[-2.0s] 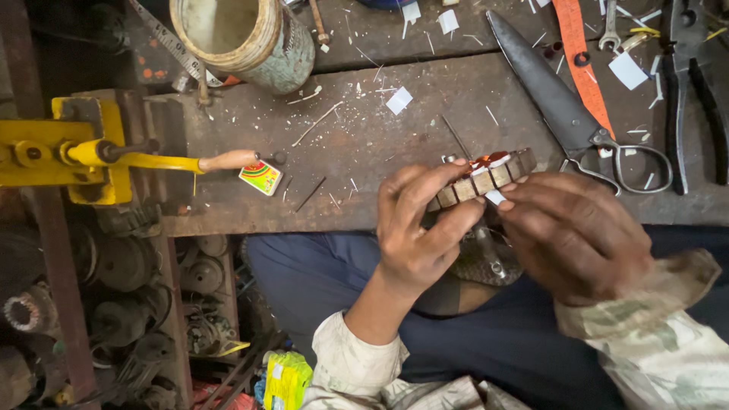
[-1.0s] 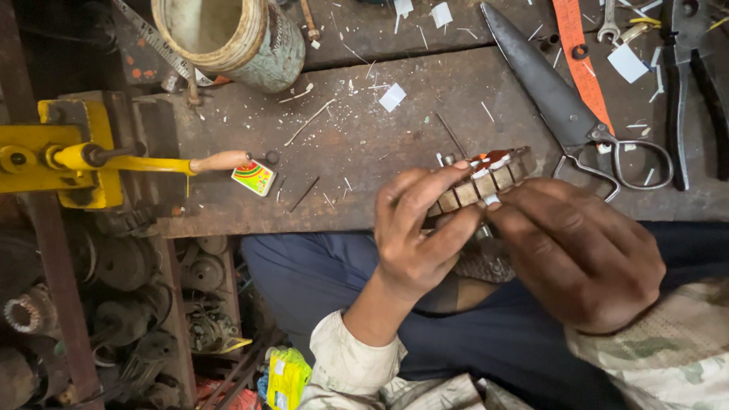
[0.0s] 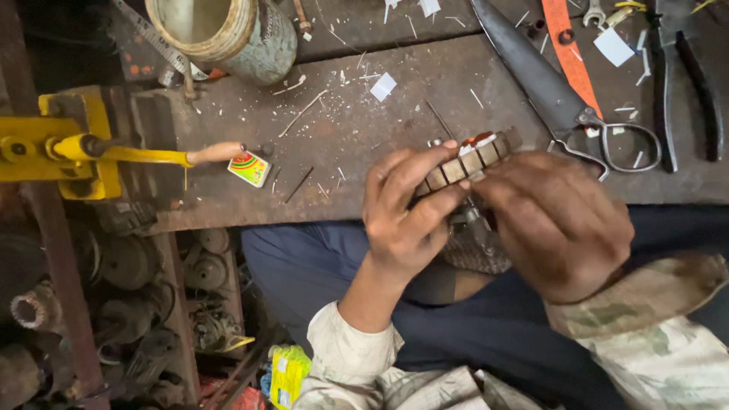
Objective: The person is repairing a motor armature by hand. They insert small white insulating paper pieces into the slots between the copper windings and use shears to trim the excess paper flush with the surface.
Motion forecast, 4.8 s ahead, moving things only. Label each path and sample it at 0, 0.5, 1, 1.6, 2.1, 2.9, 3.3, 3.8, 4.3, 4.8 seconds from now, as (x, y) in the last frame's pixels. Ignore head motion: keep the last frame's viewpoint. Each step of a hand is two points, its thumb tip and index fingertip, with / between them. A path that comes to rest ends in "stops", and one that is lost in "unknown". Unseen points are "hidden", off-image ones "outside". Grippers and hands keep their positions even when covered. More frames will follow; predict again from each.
motor armature with copper windings: (465, 163) (467, 176) (456, 197) (457, 196) (456, 193) (460, 193) (459, 190) (446, 207) (440, 204) (436, 193)
small white insulating paper piece: (476, 178) (475, 194) hidden hidden hidden hidden hidden hidden hidden hidden
left hand: (461, 185)/(454, 187) (485, 210)/(457, 199) (473, 233)/(414, 233) (468, 238)/(429, 247) (460, 244)/(433, 243) (464, 246)/(429, 244) (483, 232)/(438, 226) (427, 223)/(425, 212) (437, 232)/(433, 201) (446, 223)/(429, 176)
right hand: (492, 179)/(483, 172) (499, 203)/(526, 149) (473, 229)/(493, 181) (498, 239)/(508, 207) (497, 230)/(505, 202) (493, 241)/(510, 204) (488, 238)/(503, 194) (453, 229)/(459, 201) (444, 221)/(451, 187) (445, 205)/(458, 161)

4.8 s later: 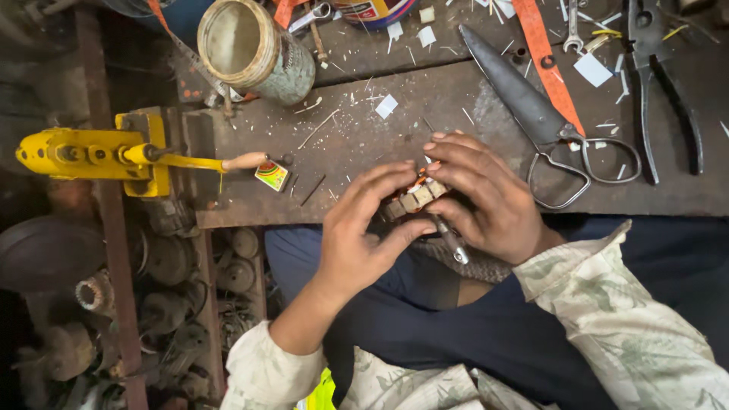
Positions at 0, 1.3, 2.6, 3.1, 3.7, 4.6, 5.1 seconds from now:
motor armature with copper windings: (415, 196) (456, 166) (464, 160) (463, 160) (470, 161) (466, 157) (465, 155)
left hand: (425, 224)/(406, 180) (453, 181)/(456, 142) (459, 178)/(470, 136) (461, 180)/(468, 135) (464, 177)/(474, 137) (462, 175)/(472, 134) (462, 174)/(469, 132)
right hand: (425, 209)/(433, 167) (446, 278)/(472, 264) (463, 241)/(498, 249) (452, 235)/(492, 240) (457, 248)/(499, 255) (460, 242)/(497, 248) (452, 242)/(489, 244)

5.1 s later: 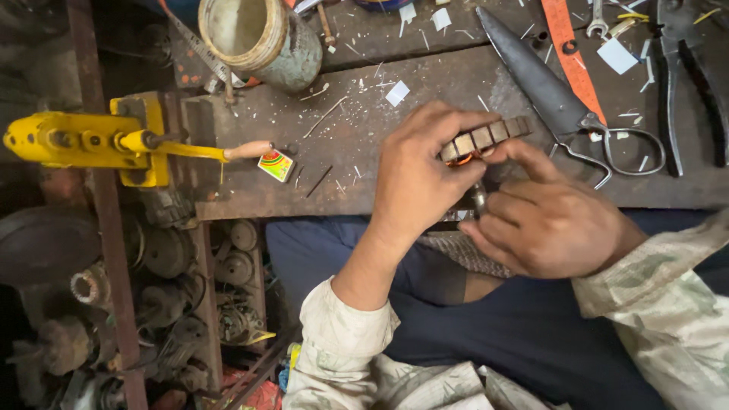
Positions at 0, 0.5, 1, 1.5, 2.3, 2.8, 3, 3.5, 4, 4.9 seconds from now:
motor armature with copper windings: (483, 139) (474, 154) (481, 131) (477, 129) (474, 135) (477, 146) (479, 140) (477, 160) (454, 153) (446, 154)
white insulating paper rectangle: (617, 56) (617, 56) (617, 56) (617, 56) (617, 56) (617, 56) (617, 56) (617, 56) (632, 38) (633, 43)
left hand: (479, 159)/(489, 114) (474, 166)/(477, 112) (481, 146)/(461, 137) (470, 148)/(457, 138) (464, 151)/(462, 151) (467, 154)/(462, 159) (462, 155)/(462, 158) (454, 166)/(432, 172) (435, 150)/(398, 140) (429, 171)/(394, 158)
right hand: (466, 229)/(504, 231) (495, 179)/(520, 123) (492, 152)/(513, 109) (490, 148)/(511, 107) (482, 156)/(486, 120) (486, 160)/(486, 124) (486, 160)/(488, 124) outside (626, 52)/(645, 26) (631, 53)/(646, 27)

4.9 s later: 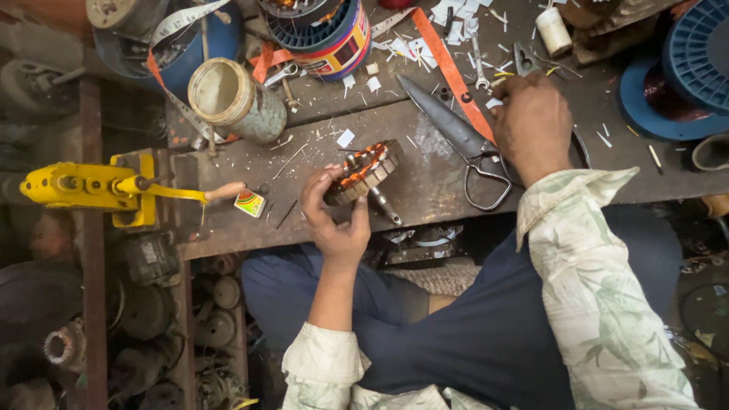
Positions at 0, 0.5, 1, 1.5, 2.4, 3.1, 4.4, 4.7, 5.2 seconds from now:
large metal shears: (460, 136) (460, 136) (460, 136) (467, 144) (496, 248) (497, 249) (486, 248) stops
white insulating paper rectangle: (494, 104) (481, 120) (441, 215) (435, 192) (470, 172) (470, 171) (457, 175) (456, 176) (456, 182)
left hand: (362, 193)/(328, 178) (387, 230)/(366, 219) (431, 229)/(433, 214) (424, 205)/(419, 191) (457, 183)/(455, 168) (460, 180)/(457, 170) (449, 181)/(446, 168) (450, 182)/(448, 172) (449, 185)/(447, 175)
right hand: (497, 111)/(501, 94) (496, 131)/(500, 129) (451, 247)/(450, 227) (490, 196)/(506, 142) (479, 313)/(478, 257) (486, 312)/(482, 258) (483, 310)/(472, 260) stops

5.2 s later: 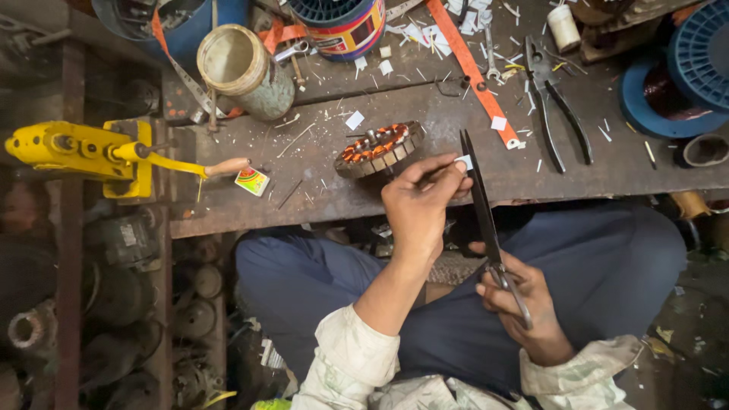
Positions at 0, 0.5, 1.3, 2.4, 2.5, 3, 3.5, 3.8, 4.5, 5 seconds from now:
motor armature with copper windings: (379, 150) (379, 150) (379, 150) (379, 150) (379, 150) (379, 150) (379, 150) (379, 150) (379, 150) (402, 172)
large metal shears: (489, 233) (532, 85) (513, 107) stops
white insulating paper rectangle: (464, 163) (446, 258) (429, 210) (431, 216) (437, 218) (428, 224) (430, 227) (422, 228) (474, 195) (457, 186)
left hand: (457, 166)/(454, 155) (443, 255)/(447, 245) (424, 214)/(423, 205) (422, 215)/(422, 216) (426, 218)/(426, 215) (423, 231)/(412, 210) (420, 228)/(423, 222) (414, 227)/(413, 224) (398, 190)/(362, 170) (398, 191)/(389, 144)
right hand: (480, 291)/(474, 245) (526, 129)/(559, 103) (442, 215)/(441, 201) (441, 225)/(442, 216) (440, 231)/(446, 214) (444, 231)/(438, 217) (434, 242)/(437, 231) (430, 234)/(434, 223) (467, 202)/(468, 190) (464, 196)/(469, 182)

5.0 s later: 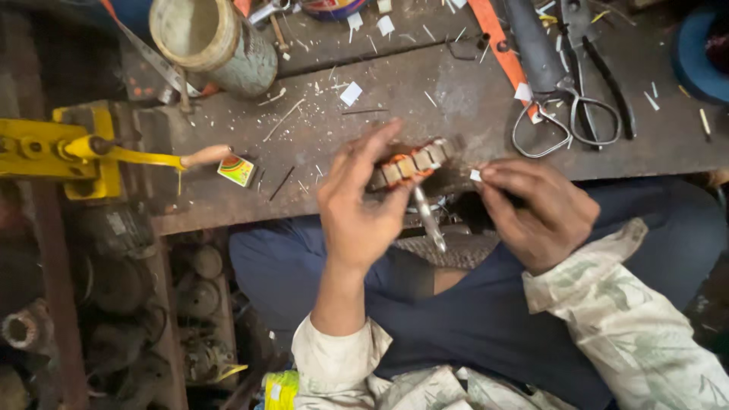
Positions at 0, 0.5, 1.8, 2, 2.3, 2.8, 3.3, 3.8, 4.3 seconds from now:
motor armature with copper windings: (410, 166) (436, 172) (440, 165) (440, 165) (440, 164) (439, 163) (444, 161) (441, 161) (433, 168)
white insulating paper rectangle: (476, 175) (455, 188) (455, 184) (458, 186) (457, 184) (453, 182) (455, 179) (450, 181) (439, 186)
left hand: (405, 184)/(392, 132) (423, 192)/(430, 151) (434, 188)/(435, 143) (434, 186)/(435, 143) (435, 188)/(433, 146) (439, 187)/(436, 142) (440, 188)/(436, 148) (432, 187)/(440, 147) (440, 196)/(431, 155)
right hand: (484, 186)/(491, 171) (460, 195)/(464, 189) (467, 194)/(464, 187) (469, 198)/(468, 186) (461, 191)/(460, 180) (461, 191)/(462, 179) (464, 191)/(467, 176) (469, 193)/(459, 179) (465, 186)/(478, 144)

